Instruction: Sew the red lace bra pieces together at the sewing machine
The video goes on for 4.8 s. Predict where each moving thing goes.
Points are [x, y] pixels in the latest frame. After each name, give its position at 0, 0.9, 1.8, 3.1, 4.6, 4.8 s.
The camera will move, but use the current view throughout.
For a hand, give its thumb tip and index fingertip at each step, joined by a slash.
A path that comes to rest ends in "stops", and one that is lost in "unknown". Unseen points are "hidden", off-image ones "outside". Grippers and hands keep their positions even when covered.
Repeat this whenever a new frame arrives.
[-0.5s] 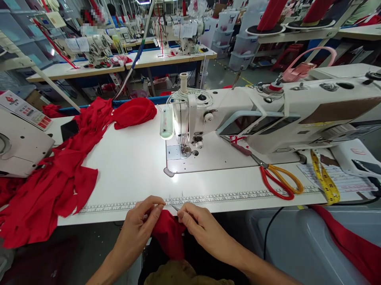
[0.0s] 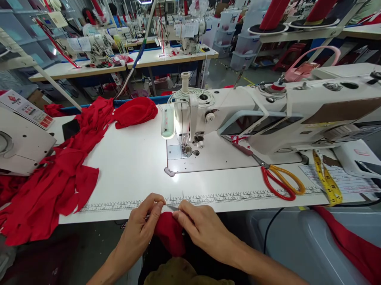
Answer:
red lace bra: [169, 231] [160, 233] [71, 157] [145, 160] [146, 155] [145, 155]
pink thread snips: [175, 209] [236, 142] stops
left hand: [162, 203]/[164, 207] [156, 241]/[166, 244] [113, 172]/[122, 172] [177, 179]/[179, 163] [181, 170]/[181, 160] [179, 170]/[179, 161]
right hand: [177, 211]/[184, 222] [190, 243]/[181, 236] [126, 148]/[126, 150] [195, 156]/[189, 160] [195, 162]/[186, 157] [195, 163]/[186, 157]

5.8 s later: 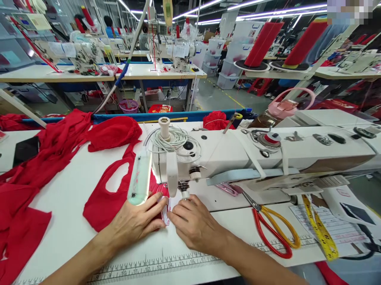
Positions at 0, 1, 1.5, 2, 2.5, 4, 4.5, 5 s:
red lace bra: [114, 198] [124, 217] [114, 203] [115, 199] [116, 194] [115, 189] [114, 193] [114, 196]
right hand: [177, 220]/[172, 220] [181, 216]/[175, 220] [181, 216]/[173, 220] [181, 215]/[172, 219] [185, 211]/[169, 206] [184, 208]/[168, 200] [185, 207]/[167, 197] [182, 202]/[171, 196]

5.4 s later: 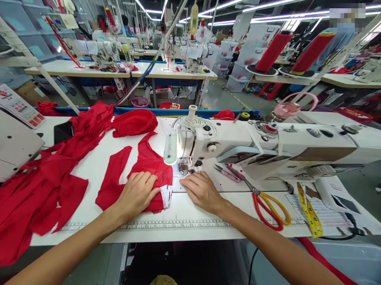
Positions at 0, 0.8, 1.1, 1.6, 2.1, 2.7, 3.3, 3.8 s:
red lace bra: [138, 172] [137, 175] [137, 173] [134, 176] [166, 235] [174, 191] [173, 195] [174, 197]
left hand: [159, 186]/[156, 181] [168, 201]/[171, 193] [168, 200]/[171, 192] [158, 190]/[153, 197] [93, 216]/[95, 202] [172, 208]/[185, 203] [164, 215]/[184, 211] [155, 216]/[184, 212]
right hand: [188, 184]/[181, 184] [213, 170]/[208, 169] [207, 175]/[202, 175] [168, 186]/[164, 190] [240, 203]/[231, 200] [196, 207]/[184, 202] [193, 211]/[188, 209] [192, 207]/[187, 203]

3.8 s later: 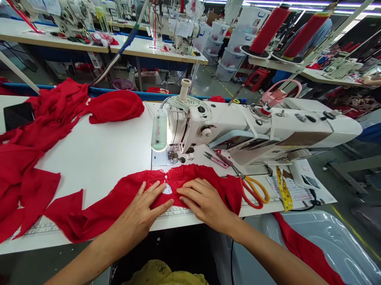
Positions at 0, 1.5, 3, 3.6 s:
left hand: [144, 208]/[174, 201] [155, 181]/[149, 178] [157, 191]/[169, 184] [157, 190]/[167, 184]
right hand: [182, 195]/[177, 191] [178, 179]/[180, 178] [172, 198]/[168, 168] [174, 193]/[169, 169]

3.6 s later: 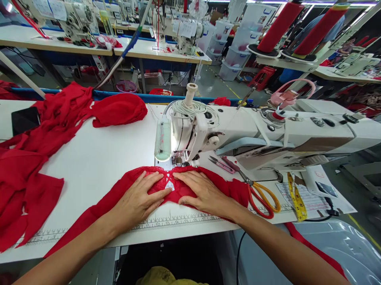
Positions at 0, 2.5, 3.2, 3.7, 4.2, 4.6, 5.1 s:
yellow tape measure: [296, 198] [290, 227] [269, 241] [198, 248] [188, 235] [171, 245] [212, 234]
left hand: [160, 197]/[170, 190] [209, 277]/[215, 249] outside [155, 225]/[161, 206] [153, 213]/[163, 199] unknown
right hand: [177, 201]/[172, 175] [227, 252]/[227, 254] [211, 270]/[208, 283] [206, 241]/[200, 255] [189, 232]/[189, 242] [178, 246]/[175, 249] [178, 197]/[172, 202]

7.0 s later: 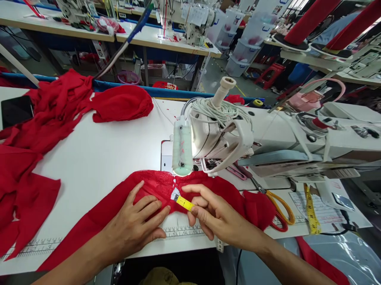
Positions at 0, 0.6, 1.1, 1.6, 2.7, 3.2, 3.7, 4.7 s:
red lace bra: [173, 194] [174, 195] [172, 193] [174, 193] [171, 187] [169, 189] [169, 190] [187, 188]
yellow tape measure: [188, 205] [216, 237] [192, 205] [193, 205] [191, 202] [196, 203] stops
left hand: [165, 226]/[170, 209] [165, 224]/[170, 210] [166, 224]/[171, 208] [170, 225]/[173, 203] [170, 219]/[174, 201] [169, 219]/[173, 202] [169, 218]/[173, 202] [168, 214]/[171, 205]
right hand: [189, 205]/[182, 197] [189, 210]/[184, 201] [185, 203]/[183, 204] [186, 203]/[184, 205] [191, 201]/[191, 203] stops

